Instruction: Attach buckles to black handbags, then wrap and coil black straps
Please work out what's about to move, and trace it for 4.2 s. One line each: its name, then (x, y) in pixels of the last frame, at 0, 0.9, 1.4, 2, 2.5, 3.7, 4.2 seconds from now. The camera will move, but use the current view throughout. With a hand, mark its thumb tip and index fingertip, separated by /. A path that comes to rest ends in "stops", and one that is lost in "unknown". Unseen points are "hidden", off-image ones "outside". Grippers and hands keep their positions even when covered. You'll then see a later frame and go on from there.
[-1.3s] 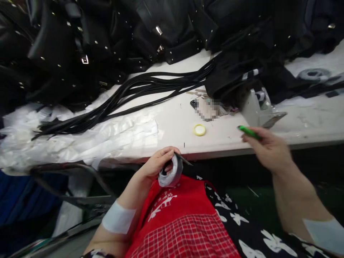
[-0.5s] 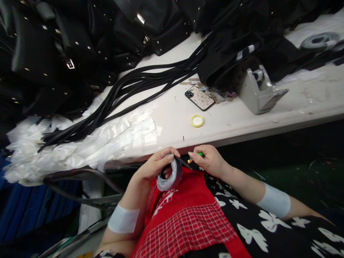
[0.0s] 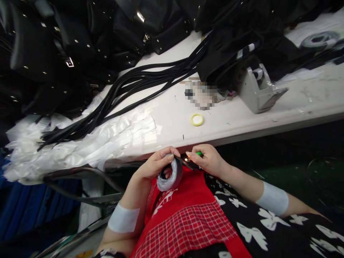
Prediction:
coiled black strap in white wrap: (170, 174) (158, 179) (163, 164) (169, 166) (163, 182) (165, 181) (165, 179)
green lighter: (197, 155) (283, 117) hidden hidden outside stops
left hand: (175, 156)/(178, 158) (155, 158)/(165, 157) (164, 146)/(170, 146) (163, 153)/(169, 151) (157, 168)/(164, 169) (162, 165)/(168, 166) (162, 164)/(168, 165)
right hand: (186, 153)/(197, 163) (283, 119)/(269, 121) unknown

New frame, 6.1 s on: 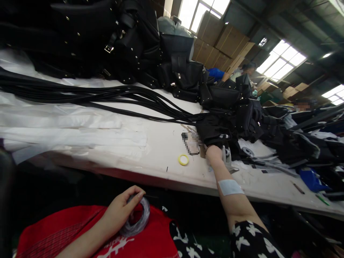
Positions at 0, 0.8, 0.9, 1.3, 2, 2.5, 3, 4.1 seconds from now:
wide white wrapping scrap: hidden (197, 173) (196, 194) hidden hidden hidden hidden hidden
right hand: (206, 150)/(208, 150) (201, 176)/(199, 178) (203, 180)/(202, 181) (203, 155)/(204, 154) (213, 164)/(212, 166) (208, 161)/(207, 157) (202, 152)/(203, 152) unknown

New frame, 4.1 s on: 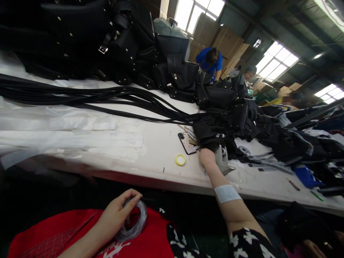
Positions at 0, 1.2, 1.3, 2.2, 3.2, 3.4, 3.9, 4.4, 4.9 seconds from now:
coiled black strap in white wrap: (131, 219) (132, 218) (132, 218) (132, 219) (129, 224) (129, 222) (127, 224) (122, 232) (127, 230)
narrow white paper strip: hidden (200, 161) (204, 163) (211, 177) (138, 220) (134, 221) (138, 224) (135, 213) (139, 202)
left hand: (142, 196)/(140, 200) (143, 195)/(140, 199) (142, 195)/(140, 199) (143, 196)/(141, 200) (131, 198)/(137, 201) (133, 198)/(138, 202) (133, 198)/(137, 201) (133, 203)/(128, 213) (135, 212)/(131, 215)

